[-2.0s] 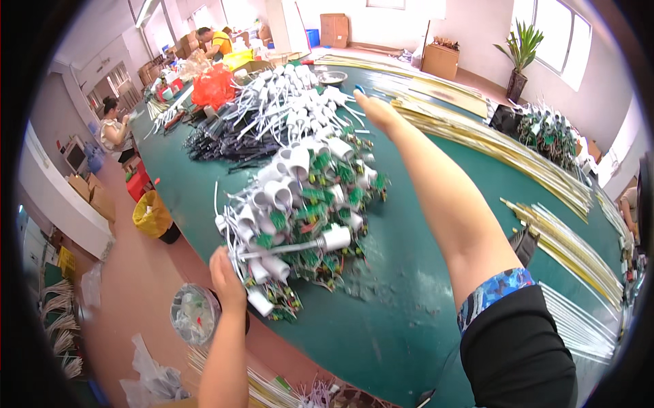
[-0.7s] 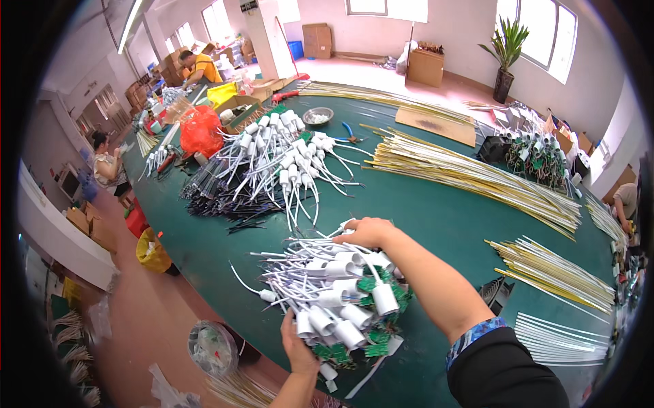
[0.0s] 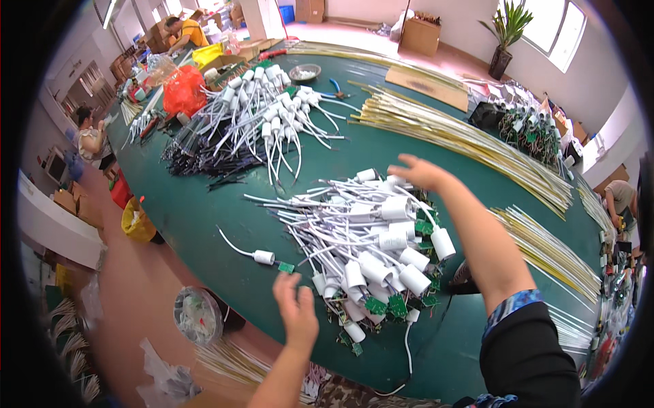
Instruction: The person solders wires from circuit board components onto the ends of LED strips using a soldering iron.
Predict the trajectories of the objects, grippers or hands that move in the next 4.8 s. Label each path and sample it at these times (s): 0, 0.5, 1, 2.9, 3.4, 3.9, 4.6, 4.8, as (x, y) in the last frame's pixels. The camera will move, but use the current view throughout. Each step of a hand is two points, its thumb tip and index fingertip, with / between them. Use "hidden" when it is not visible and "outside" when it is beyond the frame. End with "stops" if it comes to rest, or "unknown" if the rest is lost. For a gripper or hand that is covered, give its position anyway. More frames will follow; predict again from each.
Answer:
orange soldering gun: hidden hidden hidden outside outside outside (538, 373) (523, 372)
white socket with cord and circuit board: (412, 316) (412, 316) (412, 316) hidden hidden hidden (499, 383) (499, 385)
left hand: (304, 286)/(293, 271) (296, 265)/(299, 256) (279, 289)/(271, 272) unknown
right hand: (388, 171)/(400, 156) (455, 291)/(457, 274) (523, 329)/(525, 317) outside outside outside (515, 392)/(538, 373) (506, 387)/(541, 371)

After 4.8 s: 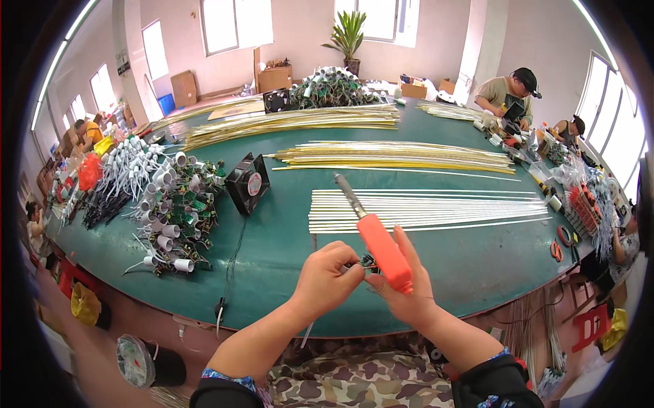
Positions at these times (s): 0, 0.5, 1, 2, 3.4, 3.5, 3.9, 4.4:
orange soldering gun: (382, 249) (394, 251) (420, 236) (445, 216) (374, 268) stops
white socket with cord and circuit board: (345, 277) (358, 278) (354, 269) (254, 246) (264, 267) stops
left hand: (359, 267)/(355, 264) (369, 278)/(364, 276) (360, 276)/(355, 274) (273, 218)/(280, 214) (298, 243)/(304, 239) stops
right hand: (368, 279)/(399, 225) (374, 277)/(376, 250) (389, 260)/(397, 242) (412, 237)/(418, 224) (361, 286)/(363, 262) stops

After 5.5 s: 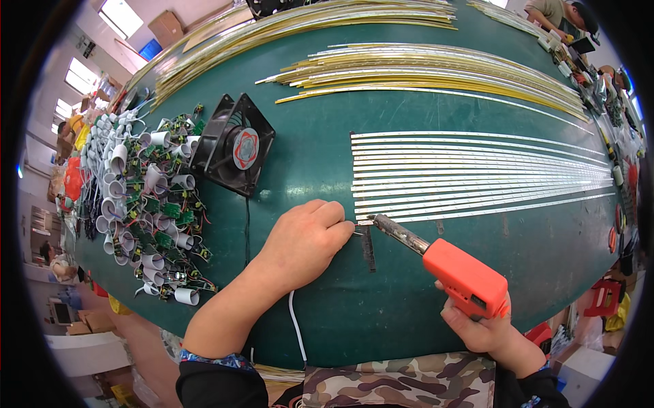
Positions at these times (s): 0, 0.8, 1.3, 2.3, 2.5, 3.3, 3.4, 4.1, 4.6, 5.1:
orange soldering gun: (462, 275) (463, 270) (463, 268) (448, 272) (448, 273) (462, 270) (463, 269) (463, 270) (459, 269) (446, 269)
white socket with cord and circuit board: (293, 288) (302, 275) stops
right hand: (441, 315)/(448, 286) (444, 310)/(451, 287) (443, 310)/(451, 281) (434, 313)/(441, 269) (434, 312)/(442, 268) (443, 309)/(451, 286) (443, 310)/(452, 285) (442, 310)/(452, 275) (440, 310)/(451, 272) (430, 308)/(440, 265)

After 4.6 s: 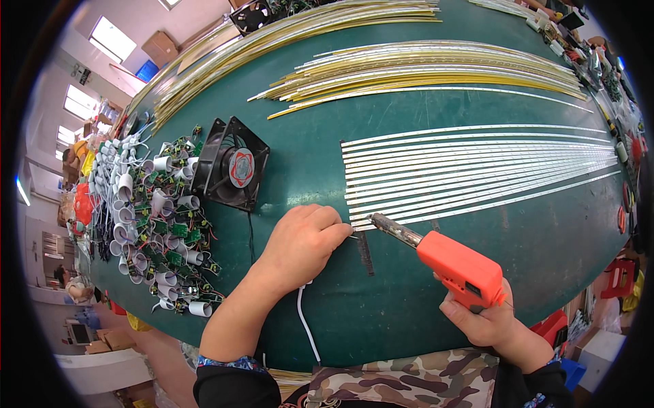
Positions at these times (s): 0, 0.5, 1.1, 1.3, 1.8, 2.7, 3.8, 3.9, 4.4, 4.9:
orange soldering gun: (457, 267) (443, 268) (444, 270) (457, 268) (457, 269) (459, 269) (446, 273) (446, 274) (452, 273) (457, 270)

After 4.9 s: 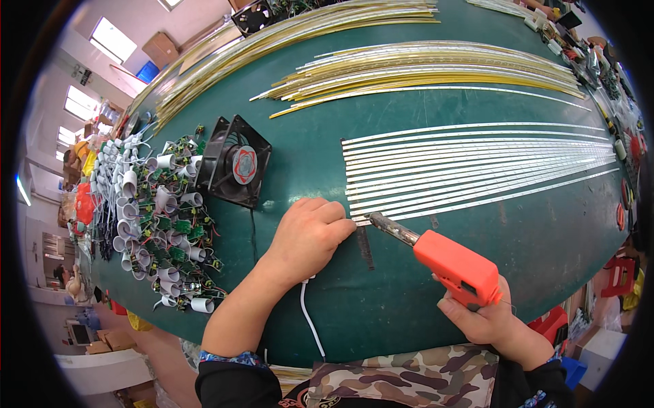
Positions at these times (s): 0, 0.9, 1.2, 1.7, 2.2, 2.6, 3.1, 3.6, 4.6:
orange soldering gun: (454, 265) (494, 257) (502, 261) (546, 237) (445, 321) (456, 297) (495, 191) (441, 282) (479, 205)
white socket with cord and circuit board: (202, 304) (202, 304) (202, 303) (243, 291) (391, 344) (374, 334) (363, 329) (408, 321) (393, 293)
left hand: (341, 232)/(348, 229) (223, 307)/(216, 292) (233, 302)/(237, 285) (226, 289)/(230, 266) (405, 264)/(414, 251) (413, 269)/(421, 261) (387, 286)/(403, 278) (415, 254)/(419, 248) (425, 271)/(421, 247)
right hand: (439, 306)/(447, 263) (477, 299)/(484, 259) (480, 304)/(487, 265) (508, 291)/(506, 247) (423, 312)/(491, 284) (435, 307)/(444, 275) (448, 245)/(456, 235) (423, 282)/(479, 248) (444, 263)/(449, 245)

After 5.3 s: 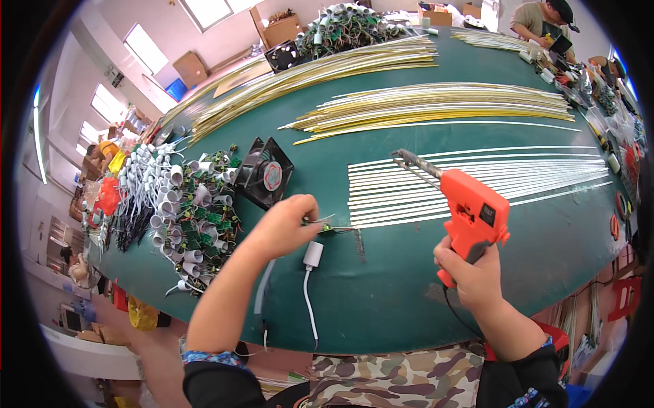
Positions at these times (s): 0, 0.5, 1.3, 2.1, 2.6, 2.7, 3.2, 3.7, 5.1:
orange soldering gun: (472, 209) (477, 222) (453, 232) (451, 233) (454, 233) (454, 234) (449, 244) (421, 259) (432, 256)
white socket with cord and circuit board: (286, 237) (297, 229) hidden hidden hidden hidden hidden hidden hidden
left hand: (317, 227)/(310, 219) (334, 221)/(333, 215) (333, 229)/(335, 226) (332, 226)/(334, 224) (339, 225)/(339, 222) (340, 226)/(339, 223) (339, 232)/(344, 226) stops
right hand: (440, 251)/(448, 228) (445, 265)/(452, 235) (436, 272)/(436, 240) (434, 271)/(435, 239) (438, 272)/(438, 239) (438, 272)/(438, 239) (432, 286)/(431, 251) (414, 292)/(416, 257) (421, 291)/(425, 260)

